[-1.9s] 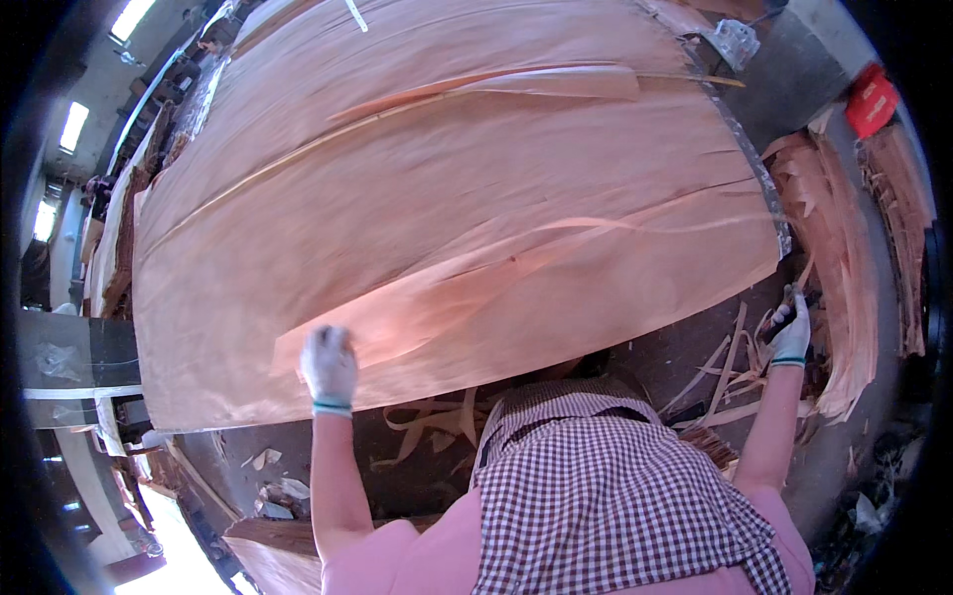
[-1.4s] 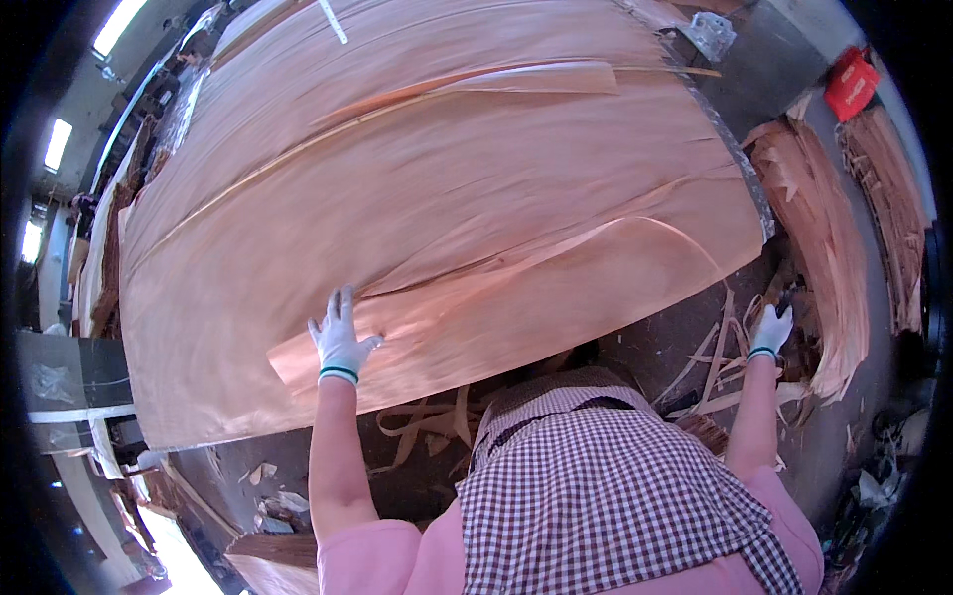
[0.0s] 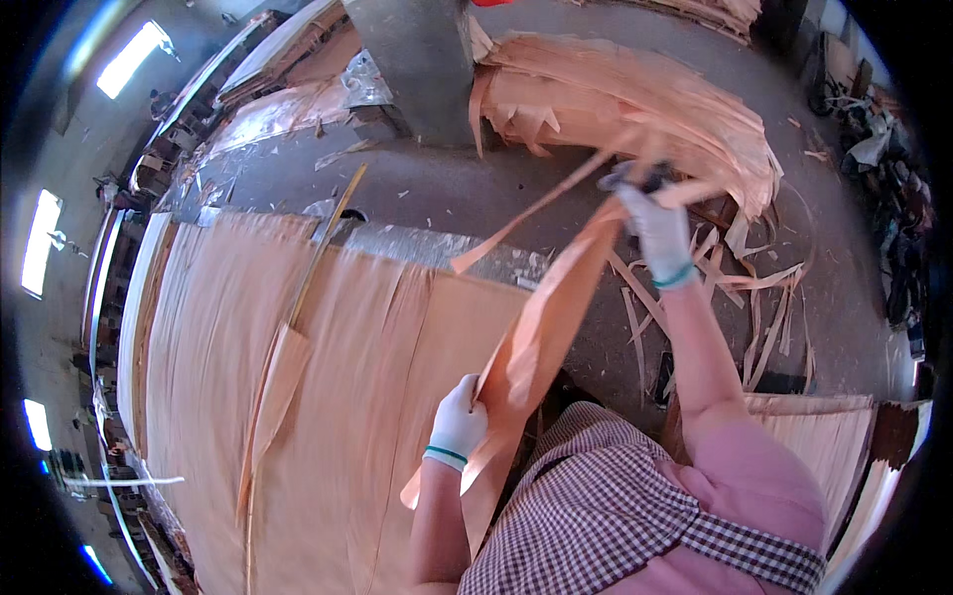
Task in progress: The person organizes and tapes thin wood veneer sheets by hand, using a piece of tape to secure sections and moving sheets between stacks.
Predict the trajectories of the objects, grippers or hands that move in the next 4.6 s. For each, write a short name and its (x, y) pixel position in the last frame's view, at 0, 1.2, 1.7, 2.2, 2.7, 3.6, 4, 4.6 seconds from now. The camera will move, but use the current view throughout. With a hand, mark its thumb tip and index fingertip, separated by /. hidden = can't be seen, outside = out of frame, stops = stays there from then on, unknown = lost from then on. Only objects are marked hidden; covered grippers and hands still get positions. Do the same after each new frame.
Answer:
dark utility knife: (633, 178) hidden (565, 317) (196, 469) (154, 476) (307, 584) (377, 581) (390, 580)
wide veneer offcut: (524, 350) (296, 365) (308, 387) stops
white tape strip: (134, 482) (134, 482) (134, 482) (134, 482) (145, 491) outside (342, 593) (360, 592)
left hand: (474, 403)/(482, 383) (276, 393)/(245, 381) (320, 483)/(321, 477) (322, 558)/(324, 557) (325, 559)/(326, 557) (207, 567)/(209, 554) (349, 594)/(333, 587) (395, 579)/(369, 576)
right hand: (625, 188)/(619, 183) (681, 294)/(687, 300) (556, 325)/(560, 331) (178, 470)/(189, 473) (144, 480)/(146, 481) outside/(297, 587) (361, 586)/(357, 579) (374, 585)/(368, 580)

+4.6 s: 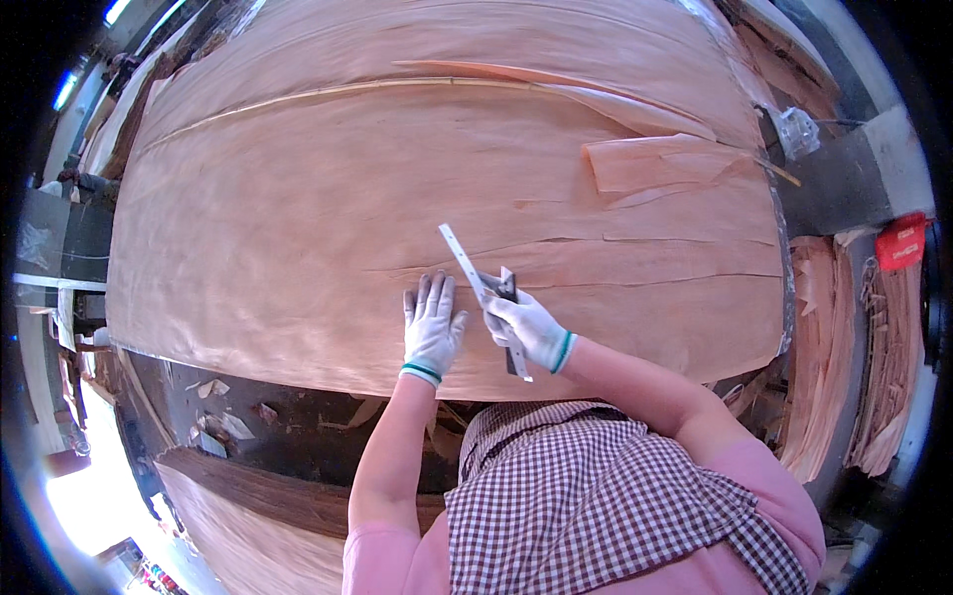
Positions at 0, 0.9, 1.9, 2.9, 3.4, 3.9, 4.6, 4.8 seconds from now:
dark utility knife: (509, 320) (575, 311) (685, 266) (771, 273) (802, 346) (766, 365) (786, 309) (775, 307)
white tape strip: (479, 287) (554, 307) (676, 280) (768, 265) (793, 332) (791, 313) (786, 283) (773, 282)
left hand: (460, 313)/(448, 277) (460, 288)/(444, 254) (652, 263)/(661, 232) (754, 261)/(761, 238) (755, 314)/(763, 292) (745, 339)/(752, 310) (748, 305)/(754, 287) (746, 295)/(754, 275)
right hand: (488, 301)/(472, 285) (554, 317)/(556, 324) (669, 247)/(668, 265) (765, 259)/(764, 267) (799, 337)/(789, 339) (761, 366)/(758, 378) (788, 285)/(777, 291) (775, 281)/(765, 286)

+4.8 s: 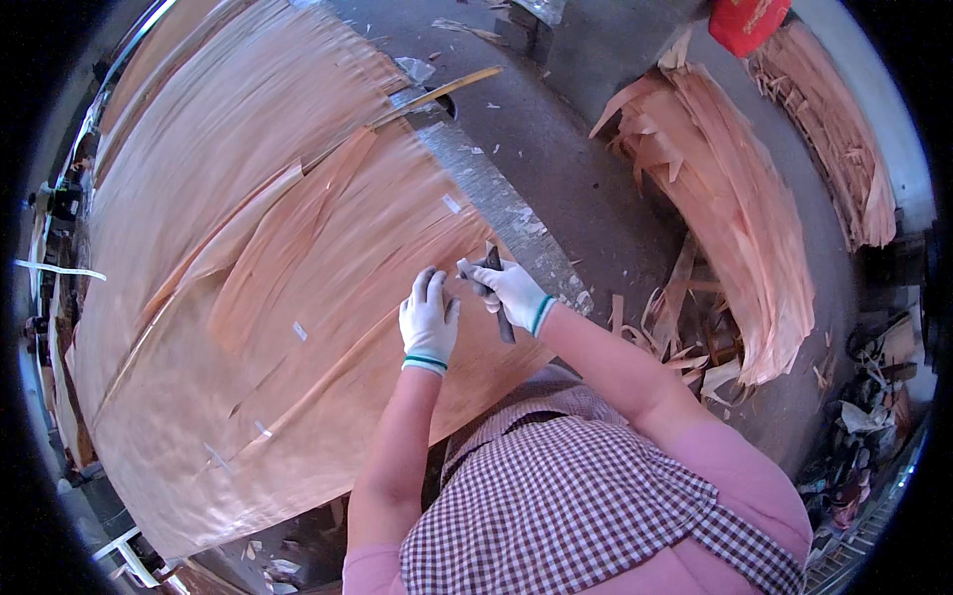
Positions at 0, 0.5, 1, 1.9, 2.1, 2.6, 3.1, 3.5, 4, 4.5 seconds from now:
dark utility knife: (499, 293) (510, 304) (511, 307) (545, 347) (542, 321) (487, 294) (455, 292) (379, 358) (388, 286) (352, 231)
white tape strip: (466, 269) (467, 286) (497, 313) (515, 331) (519, 335) (446, 272) (427, 295) (355, 361) hidden hidden
left hand: (453, 302)/(443, 276) (454, 292)/(457, 281) (483, 319)/(485, 318) (473, 345)/(478, 317) (488, 352)/(480, 313) (447, 310)/(438, 278) (420, 343)/(415, 311) (364, 387)/(340, 358) (344, 360)/(322, 335) (335, 348)/(305, 328)
right hand: (470, 266)/(467, 277) (479, 284)/(471, 294) (497, 273)/(484, 277) (532, 365)/(543, 364) (519, 337)/(530, 343) (454, 277)/(454, 288) (429, 300)/(448, 309) (349, 363)/(360, 369) (348, 292)/(366, 299) (336, 252)/(325, 233)

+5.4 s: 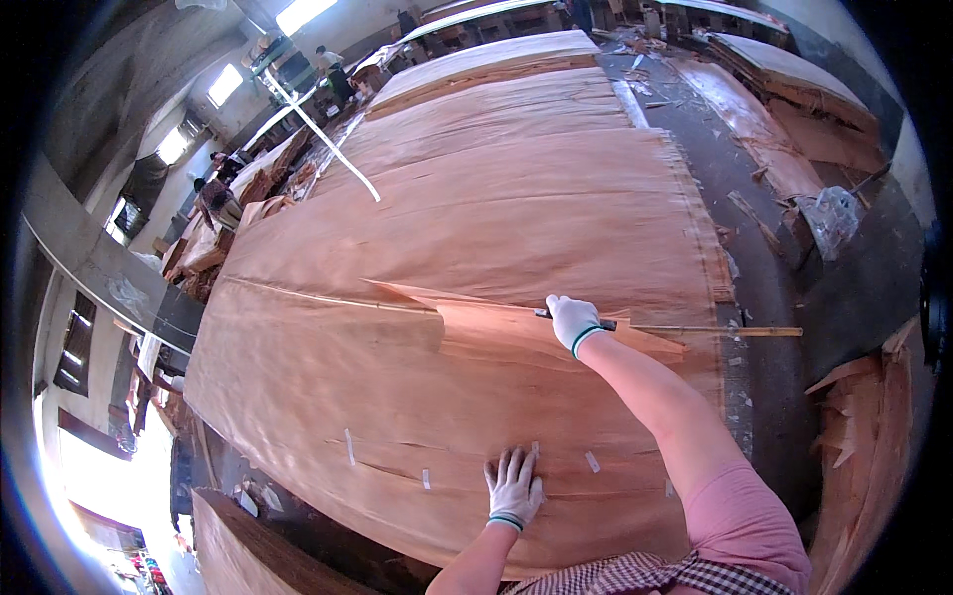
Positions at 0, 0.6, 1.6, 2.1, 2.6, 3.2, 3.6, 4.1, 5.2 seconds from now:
large veneer sheet: (439, 335) (439, 335) (439, 335) (439, 335) (439, 335) (470, 255) (503, 269) (476, 349) outside
long bamboo stick: (432, 311) (432, 311) (432, 311) (640, 281) (654, 153) (616, 99) (719, 230) (697, 302) hidden
dark utility knife: (575, 318) (848, 461) (851, 385) (802, 295) (760, 187) (741, 157) (792, 244) (772, 300) hidden
wide veneer offcut: (543, 336) (844, 458) hidden hidden hidden hidden hidden hidden hidden
pointed veneer offcut: (499, 308) (862, 356) hidden hidden hidden hidden hidden hidden hidden
left hand: (539, 481)/(531, 453) (548, 475)/(540, 448) (754, 383)/(750, 381) (791, 314)/(788, 310) (691, 207)/(676, 197) (656, 153)/(650, 156) (697, 146)/(685, 145) (719, 293)/(688, 321) unknown
right hand: (560, 313)/(558, 308) (842, 454)/(845, 443) (847, 382)/(841, 380) (802, 298)/(793, 301) (765, 194)/(756, 197) (744, 165)/(738, 163) (795, 250)/(781, 247) (782, 315)/(768, 316) outside

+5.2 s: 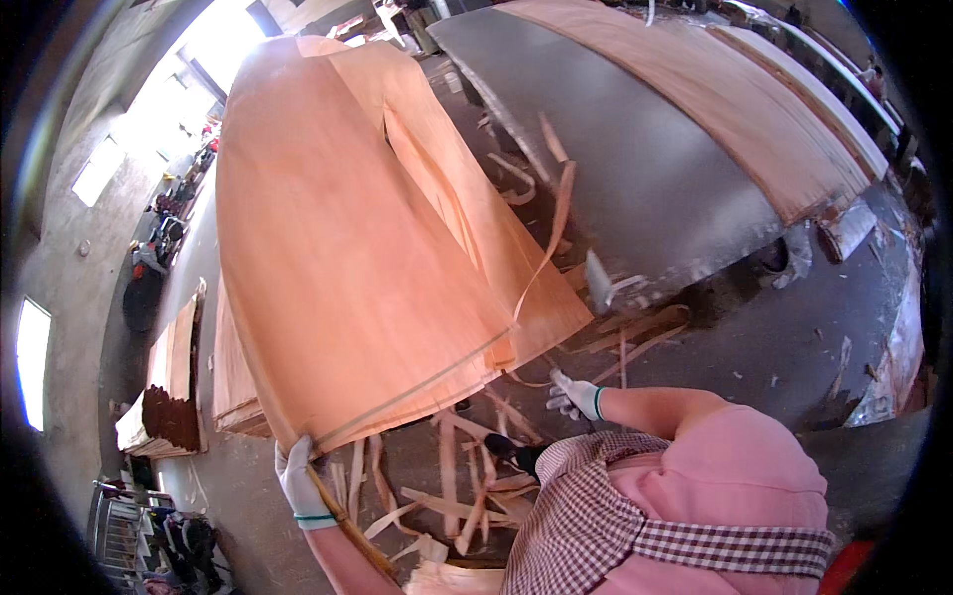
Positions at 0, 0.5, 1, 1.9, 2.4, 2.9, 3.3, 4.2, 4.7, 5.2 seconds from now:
large veneer sheet: (365, 238) (285, 226) (285, 283) (301, 290) (309, 279) (278, 276) (289, 260) (285, 265) (293, 260) (303, 253)
long bamboo stick: (328, 498) (246, 471) (246, 440) (241, 434) (247, 432) (250, 425) (253, 419) (246, 426) (257, 431) (266, 429)
dark utility knife: hidden (442, 354) (385, 387) (395, 331) (422, 475) (396, 398) (393, 320) (417, 362) (409, 342) (418, 339)
long narrow veneer strip: (558, 231) (507, 259) (507, 259) (369, 279) (453, 545) hidden hidden hidden hidden hidden
left hand: (306, 441)/(296, 423) (212, 410)/(208, 398) (227, 386)/(225, 377) (245, 405)/(249, 406) (250, 402)/(254, 405) (244, 415)/(248, 416) (253, 375)/(252, 381) (249, 399)/(251, 402) (256, 387)/(256, 392) (265, 381)/(266, 386)
right hand: (551, 370)/(548, 395) (430, 340)/(426, 344) (376, 370)/(380, 377) (396, 339)/(400, 333) (413, 475)/(427, 475) (387, 387)/(394, 388) (386, 315)/(390, 318) (409, 354)/(414, 354) (402, 335)/(408, 334) (410, 334)/(413, 337)

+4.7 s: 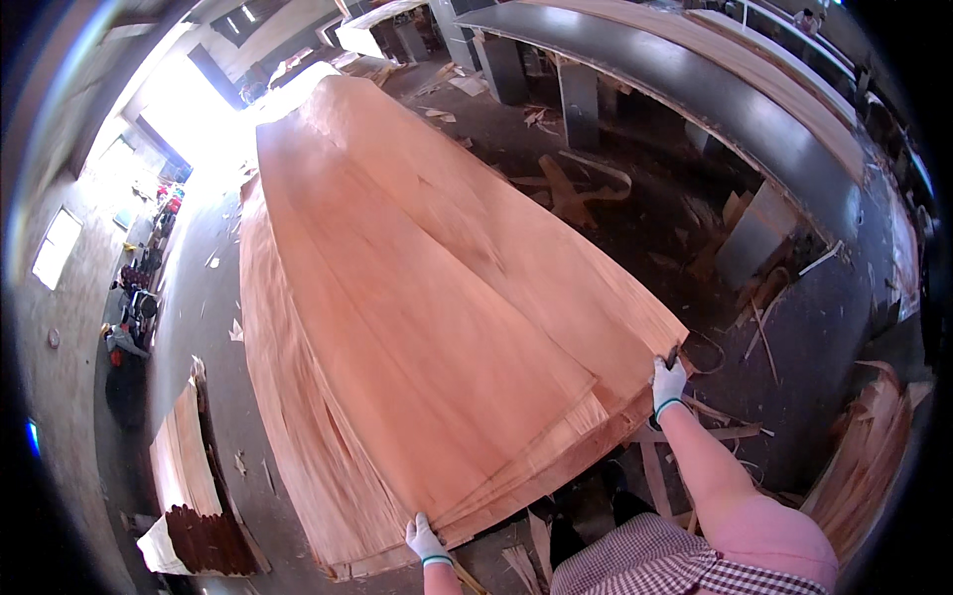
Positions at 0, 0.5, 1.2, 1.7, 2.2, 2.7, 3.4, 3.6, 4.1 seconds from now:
large veneer sheet: (432, 297) (437, 284) (470, 327) (467, 351) (460, 339) (448, 327) (382, 344) (375, 351) (407, 325)
long bamboo stick: (468, 577) (465, 565) (439, 565) (451, 562) (476, 570) (442, 550) (388, 432) (338, 375) (552, 532)
dark utility knife: (670, 361) (662, 357) (655, 360) (666, 361) (640, 377) (444, 471) (468, 552) (478, 539) (612, 567)
left hand: (417, 515)/(423, 523) (420, 498)/(426, 504) (411, 509)/(415, 510) (424, 514)/(425, 516) (445, 518)/(443, 517) (443, 469)/(448, 446) (305, 531)/(313, 527) (317, 552)/(321, 545) (458, 529)/(458, 519)
right hand: (657, 357)/(659, 354) (648, 354)/(650, 357) (646, 359)/(647, 362) (656, 364)/(654, 367) (624, 379)/(630, 384) (449, 475)/(438, 455) (459, 557)/(459, 557) (464, 546)/(470, 546) (598, 579)/(601, 559)

